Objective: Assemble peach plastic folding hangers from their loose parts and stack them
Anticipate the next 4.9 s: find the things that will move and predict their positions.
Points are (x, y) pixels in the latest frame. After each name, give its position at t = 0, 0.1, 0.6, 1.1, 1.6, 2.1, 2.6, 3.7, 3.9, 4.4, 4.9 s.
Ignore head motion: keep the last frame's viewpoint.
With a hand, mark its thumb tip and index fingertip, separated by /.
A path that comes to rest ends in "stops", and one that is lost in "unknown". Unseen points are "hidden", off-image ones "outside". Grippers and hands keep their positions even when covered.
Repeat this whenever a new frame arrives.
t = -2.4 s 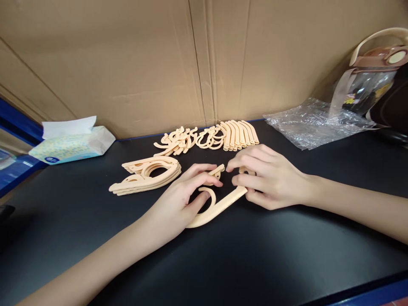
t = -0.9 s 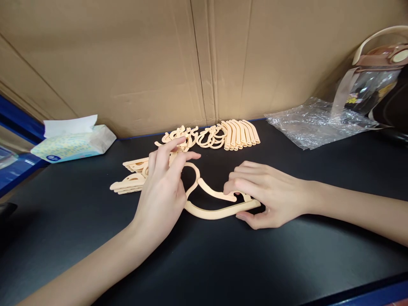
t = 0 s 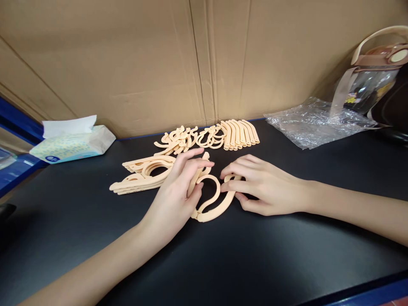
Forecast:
assembled peach folding hanger: (209, 194) (210, 194) (212, 196) (212, 197) (211, 199) (237, 194) (240, 195) (220, 178) (220, 179) (167, 148) (140, 163)
left hand: (196, 179)/(214, 167) (198, 180)/(215, 169) (203, 183)/(219, 175) (203, 180)/(216, 175) (203, 181)/(214, 175) (209, 192)/(220, 176) (227, 213)/(226, 174) (217, 195)/(214, 159) (216, 195)/(218, 160) (174, 168)/(163, 124) (148, 176)/(142, 143)
right hand: (237, 193)/(224, 192) (237, 192)/(226, 191) (237, 188)/(228, 187) (239, 187)/(227, 186) (237, 186)/(227, 185) (238, 169)/(233, 168) (234, 166)/(226, 155) (232, 170)/(243, 175) (233, 176)/(242, 179) (236, 154)/(231, 172) (234, 161)/(232, 178)

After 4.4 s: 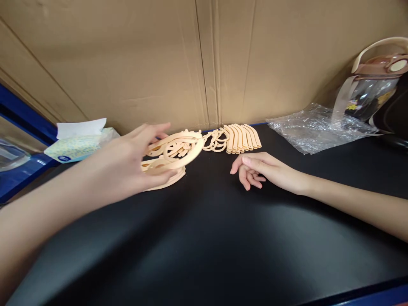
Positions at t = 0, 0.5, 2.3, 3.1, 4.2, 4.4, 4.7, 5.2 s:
assembled peach folding hanger: (175, 151) (149, 164) (153, 170) (151, 170) (147, 170) stops
curved peach hanger arm: hidden hidden hidden hidden (253, 133) (260, 130) (263, 133) (242, 143)
curved peach hanger arm: hidden hidden hidden hidden (257, 130) (261, 128) (265, 131) (244, 139)
left hand: (179, 169)/(170, 128) (156, 176)/(150, 146) (147, 182)/(145, 148) (147, 179)/(145, 148) (211, 218)/(226, 196) (212, 217)/(225, 195) (212, 218)/(225, 195) (210, 210)/(223, 188)
right hand: (239, 158)/(233, 175) (236, 164)/(234, 181) (235, 168)/(234, 182) (235, 169)/(235, 183) (258, 137)/(257, 144) (263, 136)/(267, 138) (271, 137)/(272, 133) (254, 147)/(255, 144)

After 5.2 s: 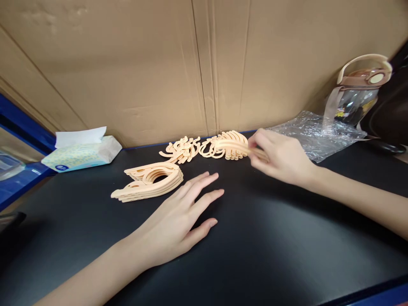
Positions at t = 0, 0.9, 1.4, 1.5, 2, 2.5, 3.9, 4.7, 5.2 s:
curved peach hanger arm: (241, 150) (224, 193) (224, 192) (224, 192) (225, 191) (224, 190) (222, 190) (224, 178) (223, 177)
curved peach hanger arm: (242, 146) (223, 186) (224, 185) (224, 185) (223, 185) (222, 184) (220, 184) (222, 172) (221, 172)
peach hanger hook: hidden hidden hidden hidden hidden hidden (212, 138) (217, 210) (217, 215)
left hand: (211, 216)/(224, 194) (208, 204)/(221, 192) (206, 203)/(219, 190) (205, 202)/(219, 189) (205, 203)/(219, 192) (206, 204)/(219, 191) (206, 146)/(203, 152) (224, 227)/(217, 232) (218, 236)/(214, 241)
right hand: (253, 153)/(253, 150) (238, 190)/(240, 195) (238, 192)/(238, 193) (238, 193)/(237, 194) (238, 193)/(236, 192) (238, 193)/(234, 191) (237, 192)/(235, 192) (235, 179)/(236, 180) (235, 180)/(236, 180)

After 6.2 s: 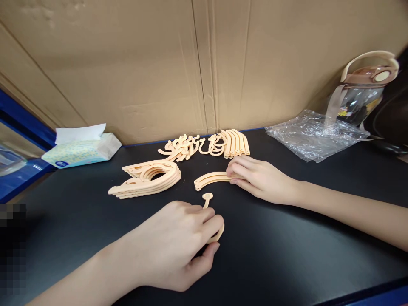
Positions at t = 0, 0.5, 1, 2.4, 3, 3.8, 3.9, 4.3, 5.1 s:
pair of peach hanger end clips: hidden hidden hidden hidden (220, 147) (271, 193) (269, 192) (271, 194) (258, 199)
left hand: (210, 241)/(209, 247) (220, 248)/(210, 246) (189, 155)/(178, 157) unknown
right hand: (233, 180)/(232, 181) (233, 180)/(232, 181) (233, 179)/(232, 181) (233, 179)/(231, 180) (233, 179)/(231, 181) (239, 154)/(238, 163) (240, 154)/(238, 163) (239, 157)/(237, 165) (237, 158)/(237, 165)

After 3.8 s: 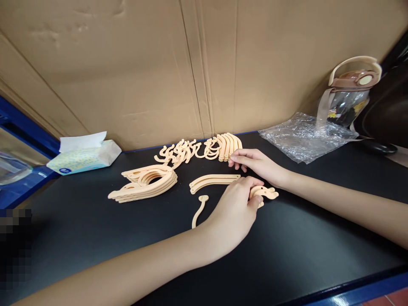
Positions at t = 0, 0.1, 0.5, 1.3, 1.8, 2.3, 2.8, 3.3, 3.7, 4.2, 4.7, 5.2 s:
peach hanger hook: (198, 213) (198, 213) (198, 213) (198, 213) (198, 213) (198, 213) (198, 213) (203, 225) (200, 229) (198, 213) (207, 231) (232, 153)
pair of peach hanger end clips: (261, 195) (260, 193) (261, 195) (249, 201) stops
left hand: (259, 196)/(267, 190) (256, 194)/(265, 187) (256, 194)/(266, 190) (197, 178)/(205, 171) (204, 185)/(208, 177) (200, 183)/(207, 176) (208, 200)/(203, 203) (208, 209)/(193, 218) (203, 211)/(193, 225) (212, 193)/(209, 211) (221, 211)/(218, 230) (195, 188)/(189, 198)
right hand: (231, 158)/(231, 167) (231, 158)/(231, 166) (230, 160)/(230, 168) (229, 162)/(230, 168) (226, 170)/(228, 175) (226, 170)/(227, 175) (226, 171)/(227, 176) (225, 172)/(227, 178) (226, 172)/(228, 177) (229, 185)/(215, 178) (230, 209)/(223, 205) (230, 163)/(230, 167)

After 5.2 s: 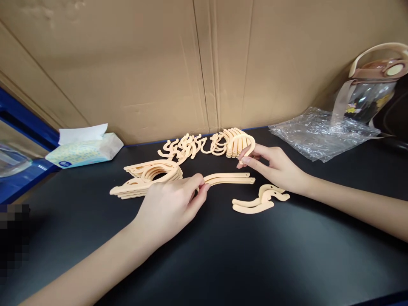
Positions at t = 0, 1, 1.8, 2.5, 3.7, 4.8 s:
curved peach hanger arm: (227, 180) (228, 180) (229, 181) (226, 192) (220, 194) (222, 201)
peach hanger hook: (244, 148) (230, 160) (229, 161) (228, 162) (228, 162) (235, 155)
left hand: (203, 186)/(196, 195) (208, 191)/(206, 187) (201, 180)/(201, 184) (212, 192)/(208, 189) (223, 204)/(213, 206) (225, 209)/(228, 198)
right hand: (242, 159)/(241, 163) (239, 166)/(241, 175) (238, 166)/(238, 175) (237, 168)/(237, 176) (236, 169)/(244, 179) (238, 165)/(242, 171)

